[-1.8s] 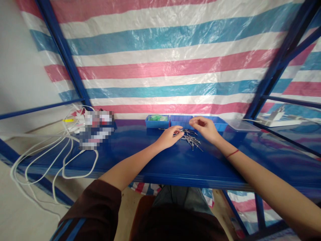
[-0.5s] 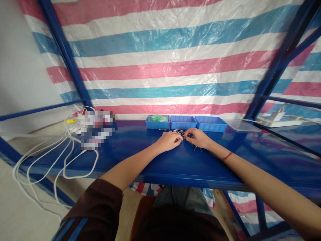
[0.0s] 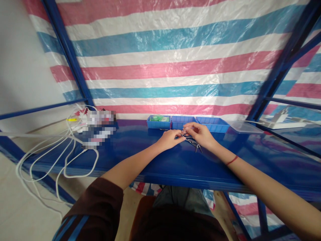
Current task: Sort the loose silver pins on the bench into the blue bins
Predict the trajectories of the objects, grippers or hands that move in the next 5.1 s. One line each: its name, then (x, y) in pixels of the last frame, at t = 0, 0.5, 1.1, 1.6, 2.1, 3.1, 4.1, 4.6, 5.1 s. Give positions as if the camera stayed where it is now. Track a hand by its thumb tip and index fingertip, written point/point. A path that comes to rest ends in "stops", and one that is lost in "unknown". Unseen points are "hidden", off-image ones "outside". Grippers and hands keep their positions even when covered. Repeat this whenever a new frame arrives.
silver pin: (184, 133) (182, 131) (183, 130) (183, 128) (210, 119) hidden hidden hidden hidden
left hand: (185, 138)/(184, 137) (182, 128)/(182, 129) (183, 130)/(184, 129) (182, 129)/(182, 130) (184, 141)/(185, 138) (180, 140)/(181, 142) (184, 137)/(183, 135) (184, 134)/(183, 132) (182, 128)/(182, 128)
right hand: (186, 129)/(184, 127) (183, 132)/(182, 132) (183, 132)/(184, 133) (186, 129)/(185, 128) (211, 121)/(210, 118) (188, 139)/(184, 139) (186, 135)/(181, 136) (185, 129)/(185, 128) (184, 132)/(182, 131)

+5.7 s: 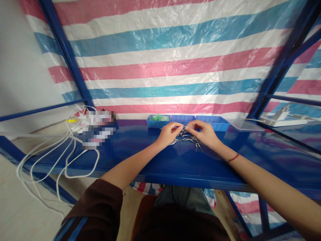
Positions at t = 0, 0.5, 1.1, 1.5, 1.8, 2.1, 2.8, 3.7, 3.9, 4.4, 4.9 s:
silver pin: (184, 128) (212, 116) hidden hidden hidden hidden hidden hidden hidden hidden hidden
silver pin: hidden hidden hidden hidden (185, 129) (185, 130) (184, 128) (185, 130) (197, 117) hidden hidden
left hand: (182, 128)/(183, 127) (188, 142)/(187, 135) (182, 139)/(184, 141) (185, 142)/(183, 142) (186, 139)/(185, 136) (186, 135)/(186, 131) (183, 128)/(183, 128) (183, 130)/(183, 130) (185, 136)/(185, 129) (185, 142)/(185, 143) (187, 148)/(185, 143)
right hand: (186, 128)/(187, 129) (210, 117)/(212, 117) (186, 140)/(183, 138) (189, 137)/(186, 139) (189, 130)/(184, 128) (186, 130)/(181, 123) (185, 128)/(184, 132) (187, 127)/(189, 130) (198, 117)/(199, 120) (198, 124)/(198, 124) (186, 141)/(185, 141)

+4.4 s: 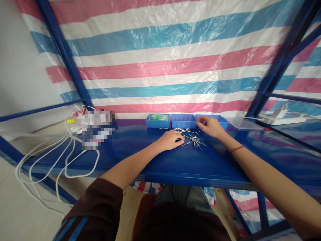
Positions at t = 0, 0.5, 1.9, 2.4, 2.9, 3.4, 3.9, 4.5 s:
silver pin: hidden hidden (183, 132) (184, 129) (183, 128) (189, 121) (212, 118) hidden
left hand: (184, 141)/(184, 142) (186, 147)/(184, 142) (184, 131)/(183, 135) (183, 131)/(183, 133) (184, 132)/(183, 132) (183, 133)/(183, 129) (188, 147)/(189, 144) (185, 143)/(185, 144)
right hand: (197, 123)/(197, 123) (185, 140)/(184, 140) (184, 136)/(184, 133) (187, 130)/(185, 128) (184, 131)/(184, 131) (193, 123)/(193, 127) (212, 119)/(214, 120) (190, 139)/(189, 139)

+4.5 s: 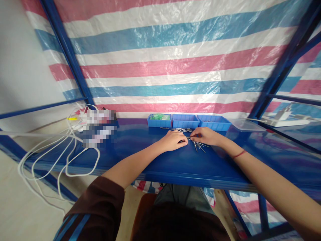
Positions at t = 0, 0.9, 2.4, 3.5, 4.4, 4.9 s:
silver pin: hidden hidden hidden (184, 129) (184, 129) (203, 119)
left hand: (187, 143)/(187, 144) (186, 132)/(186, 133) (186, 141)/(185, 143) (183, 133)/(184, 131) (184, 131)/(183, 131) (185, 137)/(185, 131)
right hand: (192, 139)/(190, 140) (186, 137)/(184, 136) (194, 131)/(190, 129) (186, 131)/(184, 130) (188, 130)/(187, 131) (202, 120)/(202, 124)

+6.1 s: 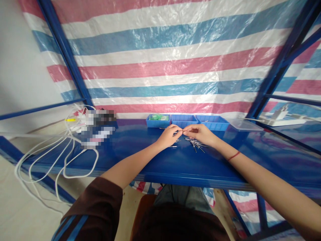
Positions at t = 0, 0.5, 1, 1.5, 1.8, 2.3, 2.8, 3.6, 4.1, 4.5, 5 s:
pile of silver pins: (192, 141) (192, 141) (192, 141) (192, 141) (192, 141) (183, 133) (181, 131) (183, 132) (186, 135) (192, 136) (192, 136)
silver pin: (183, 131) (183, 130) (182, 129) (201, 119) hidden hidden hidden hidden hidden hidden hidden
left hand: (182, 132)/(184, 133) (184, 133)/(185, 132) (182, 131)/(182, 130) (180, 131)/(179, 126) (181, 137)/(177, 130) (179, 146)/(175, 128) (180, 142)/(174, 128) (182, 136)/(183, 133) (185, 136)/(186, 132) (183, 132)/(184, 132) (184, 130)/(184, 131)
right hand: (184, 134)/(182, 132) (184, 131)/(184, 132) (185, 130)/(182, 130) (200, 120)/(200, 123) (204, 120)/(206, 118) (187, 147)/(188, 129) (180, 143)/(180, 128) (180, 139)/(176, 132) (186, 132)/(183, 129) (183, 130)/(183, 127) (184, 127)/(184, 128)

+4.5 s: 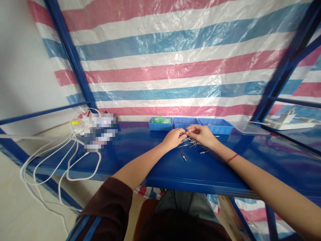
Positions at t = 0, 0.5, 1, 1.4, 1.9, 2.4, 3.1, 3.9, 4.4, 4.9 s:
silver pin: (186, 132) (186, 131) (191, 123) (214, 125) hidden hidden hidden hidden hidden hidden
silver pin: (217, 137) (217, 137) (217, 137) (217, 137) hidden hidden (191, 131) (189, 129) (215, 120) hidden
left hand: (186, 136)/(187, 135) (188, 134)/(188, 134) (187, 133)/(185, 126) (188, 136)/(188, 134) (189, 138)/(189, 136) (189, 138)/(189, 137) (192, 135)/(192, 135) (188, 131)/(187, 131) (188, 135)/(188, 132) (187, 138)/(189, 137)
right hand: (187, 133)/(187, 130) (187, 130)/(187, 131) (197, 124)/(196, 127) (218, 127)/(216, 126) (208, 133)/(208, 134) (209, 135)/(207, 135) (191, 130)/(191, 131) (192, 129)/(190, 130) (215, 119)/(216, 120) (201, 137)/(198, 137)

